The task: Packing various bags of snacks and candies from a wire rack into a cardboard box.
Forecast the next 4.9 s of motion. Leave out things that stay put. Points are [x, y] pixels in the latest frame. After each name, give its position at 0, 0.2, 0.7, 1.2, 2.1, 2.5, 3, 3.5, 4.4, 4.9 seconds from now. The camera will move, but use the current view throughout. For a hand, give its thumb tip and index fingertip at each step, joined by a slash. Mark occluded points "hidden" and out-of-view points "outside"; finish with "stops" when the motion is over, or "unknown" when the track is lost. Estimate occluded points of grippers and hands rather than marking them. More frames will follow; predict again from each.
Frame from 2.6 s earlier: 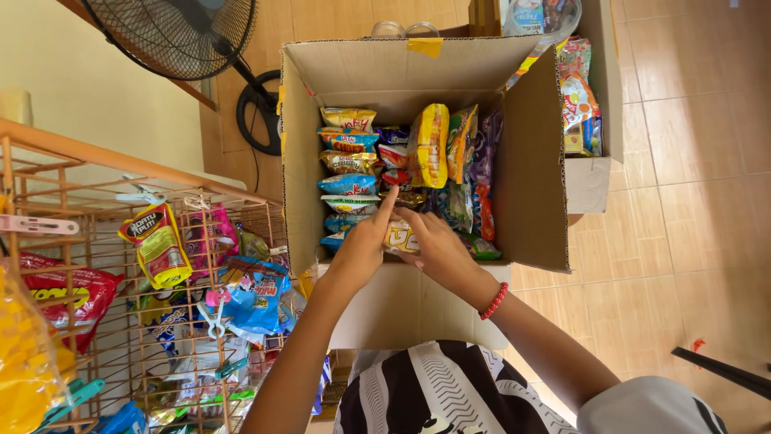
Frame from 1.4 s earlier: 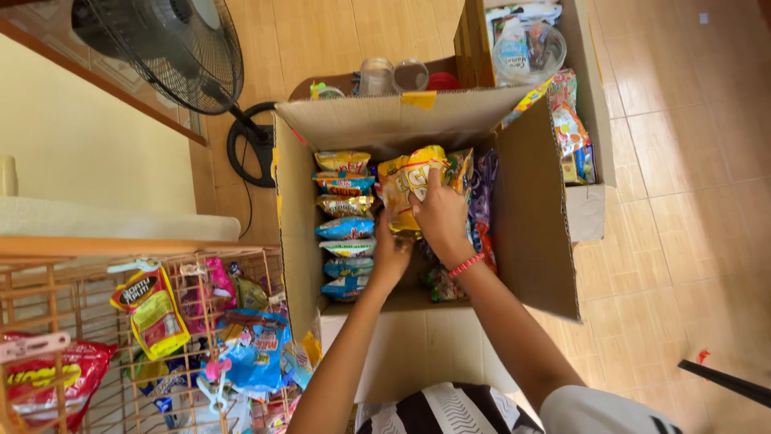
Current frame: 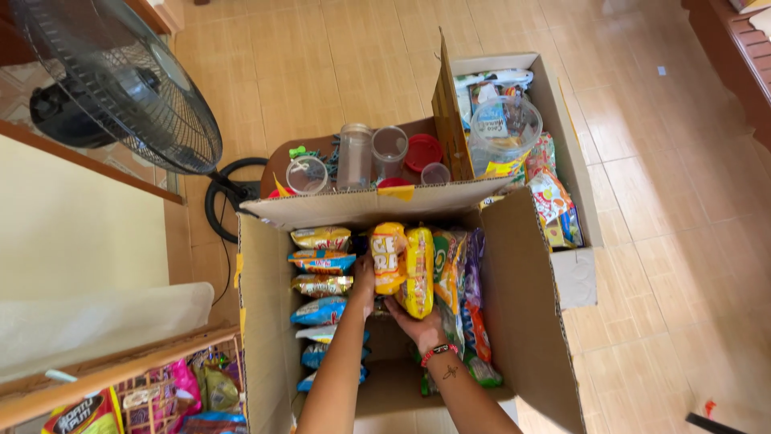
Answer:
orange-yellow snack bag with white lettering: [388, 257] [388, 252] [394, 255] [386, 259] outside stops
left hand: [370, 252]/[377, 251] [372, 250]/[375, 237] [380, 258]/[382, 246] [365, 273]/[376, 268] outside unknown
right hand: [424, 292]/[405, 284] [428, 280]/[412, 267] [438, 281]/[422, 272] [442, 312]/[418, 309] outside outside unknown

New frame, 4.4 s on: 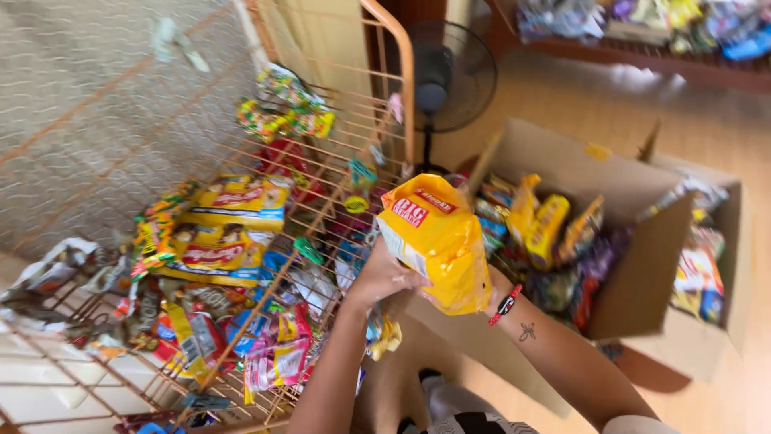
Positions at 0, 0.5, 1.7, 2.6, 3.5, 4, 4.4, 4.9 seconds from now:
orange-yellow snack bag with white lettering: [523, 210] [523, 210] [556, 213] [559, 223] stops
large yellow cheese cake bag: [438, 244] [488, 280] [500, 202] [543, 196] [538, 210] [541, 200] stops
left hand: [429, 282]/[417, 215] [479, 277]/[476, 284] [497, 216]/[470, 189] [541, 232]/[532, 201] [533, 244]/[531, 218] [535, 223]/[538, 200] [523, 231]/[520, 210] [525, 232]/[531, 203]
right hand: [436, 252]/[414, 239] [494, 301]/[491, 291] [520, 248]/[531, 228] [516, 261]/[538, 237] [511, 262]/[524, 252] [534, 266]/[519, 262] [556, 257]/[536, 243] [554, 268]/[540, 266]

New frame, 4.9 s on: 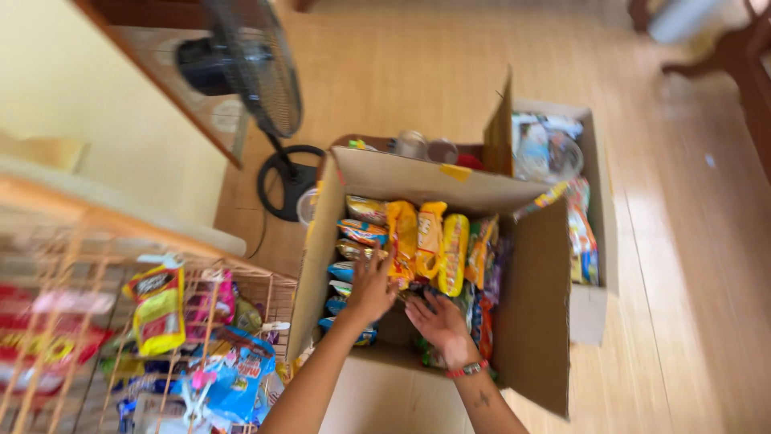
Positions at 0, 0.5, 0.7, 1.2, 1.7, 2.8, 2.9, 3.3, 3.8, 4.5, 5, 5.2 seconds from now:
red chocolate snack bag: [42, 338] [42, 338] [42, 338] [42, 338] [42, 338] [42, 338] [42, 338] [42, 338] [42, 338] [31, 361] [80, 355] [149, 417]
left hand: [397, 282]/[393, 246] [333, 382]/[335, 341] outside unknown
right hand: [439, 297]/[426, 294] [396, 282]/[385, 283] [334, 307]/[321, 311] outside outside unknown

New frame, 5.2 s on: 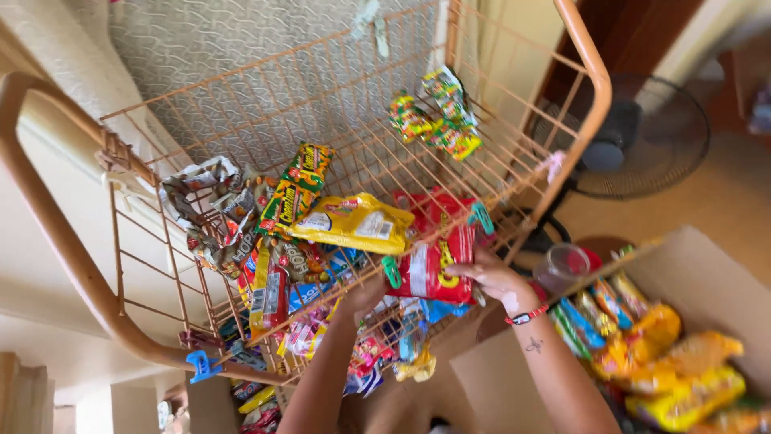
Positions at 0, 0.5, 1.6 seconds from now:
red chocolate snack bag: [434, 247] [507, 383] [682, 382]
left hand: [386, 262]/[389, 243] [485, 368]/[489, 355] [609, 384]/[621, 364]
right hand: [449, 265]/[444, 239] [500, 393]/[509, 368] [678, 414]/[682, 390]

